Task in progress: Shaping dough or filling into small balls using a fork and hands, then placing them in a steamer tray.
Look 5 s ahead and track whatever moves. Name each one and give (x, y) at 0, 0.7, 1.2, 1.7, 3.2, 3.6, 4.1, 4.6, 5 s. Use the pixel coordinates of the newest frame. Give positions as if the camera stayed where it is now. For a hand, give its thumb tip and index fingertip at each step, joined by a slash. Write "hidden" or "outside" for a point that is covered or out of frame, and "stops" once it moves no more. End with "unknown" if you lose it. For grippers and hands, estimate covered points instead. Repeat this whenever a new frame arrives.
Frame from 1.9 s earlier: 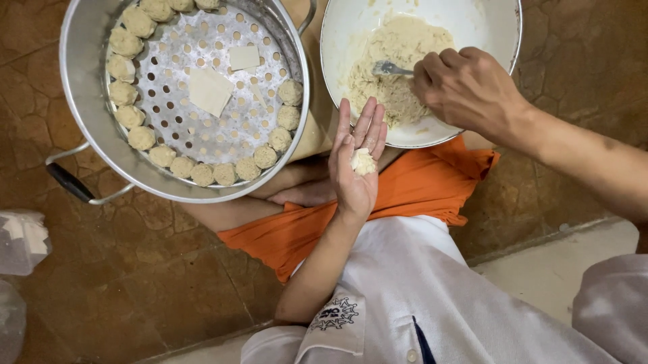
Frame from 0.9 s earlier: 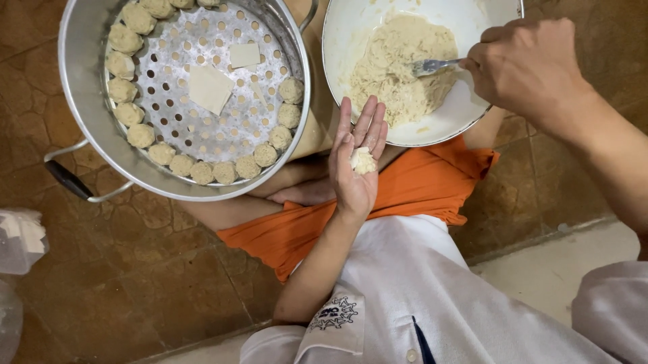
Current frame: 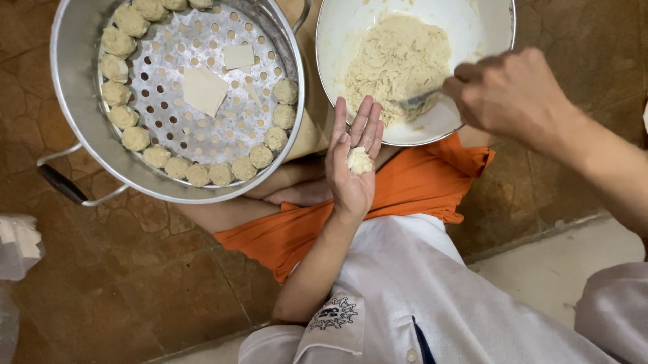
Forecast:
metal fork: (423, 96) (434, 58) (423, 88) (435, 106) (423, 87) (422, 88) (421, 77) (414, 85) (423, 89)
right hand: (461, 76)/(468, 81) (470, 46)/(479, 40) (456, 88)/(477, 107) (460, 102)/(496, 129) (446, 79)/(464, 84) (448, 79)/(474, 87) (448, 68)/(470, 74) (453, 74)/(466, 89) (458, 81)/(478, 83)

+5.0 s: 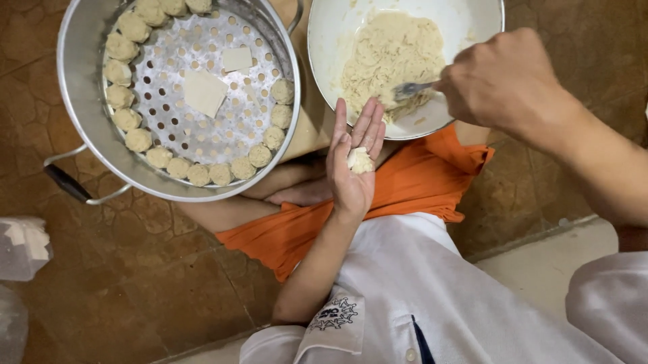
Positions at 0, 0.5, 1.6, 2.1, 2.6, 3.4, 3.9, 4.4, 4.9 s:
metal fork: (420, 87) (424, 68) (418, 73) (440, 43) (419, 34) (419, 84) (437, 85) (466, 22) (432, 19)
right hand: (454, 79)/(475, 81) (452, 59)/(483, 65) (449, 64)/(459, 63) (482, 55)/(487, 74) (457, 42)/(450, 44) (459, 88)/(466, 92) (484, 89)/(493, 92) (506, 24)/(527, 25) (475, 39)/(475, 27)

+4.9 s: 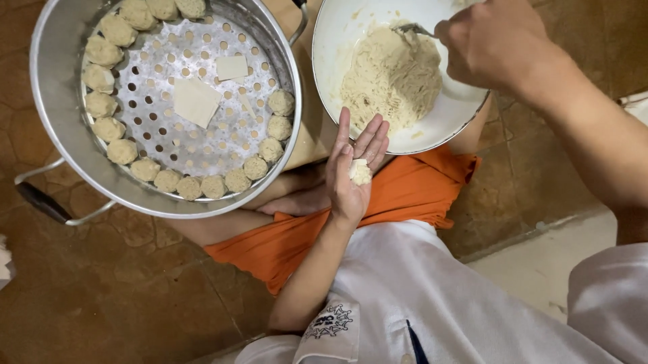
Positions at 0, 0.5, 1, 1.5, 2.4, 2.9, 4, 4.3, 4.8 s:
metal fork: (421, 31) (400, 63) (400, 102) (414, 23) (382, 71) (396, 94) (426, 33) (404, 53) (397, 69)
right hand: (463, 52)/(462, 40) (438, 78)/(450, 86) (442, 120)/(436, 115) (461, 32)/(457, 23) (414, 90)/(420, 88) (436, 111)/(434, 103) (463, 24)/(468, 22) (440, 78)/(428, 46) (454, 92)/(427, 70)

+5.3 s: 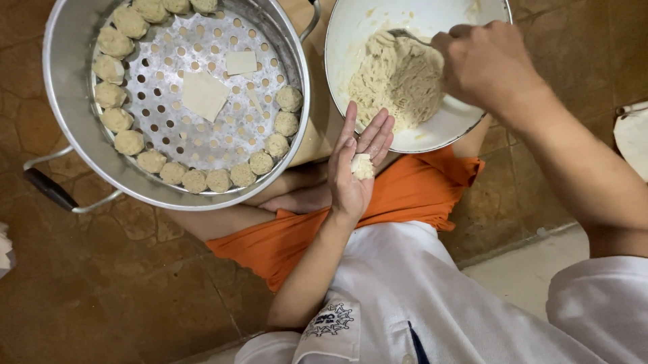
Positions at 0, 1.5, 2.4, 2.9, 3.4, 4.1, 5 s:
metal fork: (412, 36) (430, 91) (397, 69) (391, 99) (414, 112) (421, 60) (402, 98)
left hand: (354, 143)/(355, 105) (347, 142)/(349, 104) (347, 148)/(364, 117) (346, 147)/(354, 112) (347, 149)/(357, 114) (346, 151)/(360, 121) (346, 148)/(354, 115)
right hand: (454, 59)/(454, 45) (464, 78)/(474, 82) (439, 77)/(435, 63) (434, 109)/(422, 99) (461, 120)/(438, 92) (465, 60)/(463, 63) (438, 123)/(426, 109)

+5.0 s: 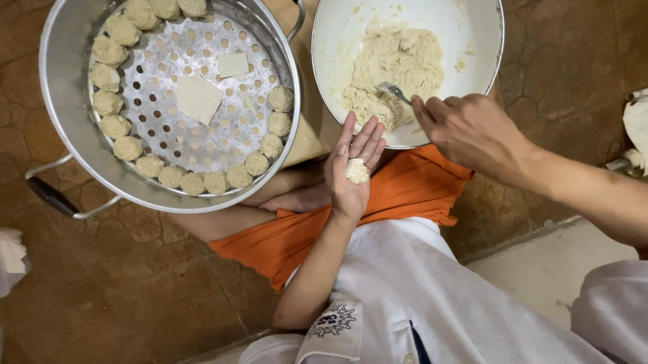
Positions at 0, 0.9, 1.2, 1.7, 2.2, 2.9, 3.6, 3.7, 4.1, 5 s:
metal fork: (399, 94) (438, 97) (446, 71) (407, 87) (427, 108) (469, 63) (430, 53) (428, 60) (421, 84) (398, 39)
right hand: (436, 119)/(424, 105) (478, 92)/(480, 91) (491, 64)/(495, 66) (442, 101)/(435, 74) (484, 117)/(456, 86) (519, 55)/(518, 43) (453, 84)/(453, 54) (449, 98)/(448, 74) (457, 120)/(444, 89) (428, 59)/(438, 60)

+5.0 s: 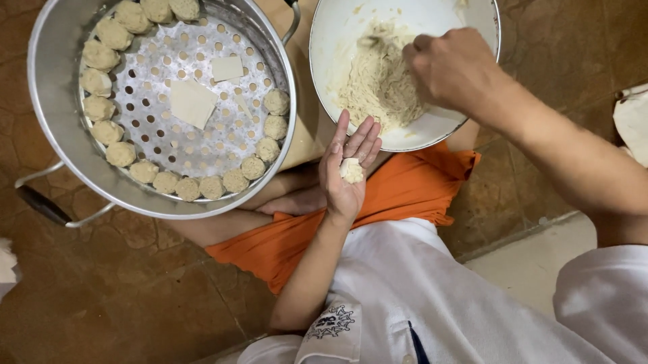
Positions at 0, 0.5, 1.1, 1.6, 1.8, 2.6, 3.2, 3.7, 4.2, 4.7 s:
metal fork: (390, 40) (379, 78) (396, 27) (412, 31) (418, 15) (373, 91) (418, 72) (394, 82) (397, 75) (401, 99)
right hand: (420, 60)/(430, 61) (433, 95)/(422, 77) (430, 42)/(436, 41) (462, 45)/(445, 30) (466, 25)/(458, 10) (421, 116)/(410, 102) (469, 79)/(457, 69) (452, 91)/(420, 80) (450, 76)/(422, 64) (457, 110)/(428, 86)

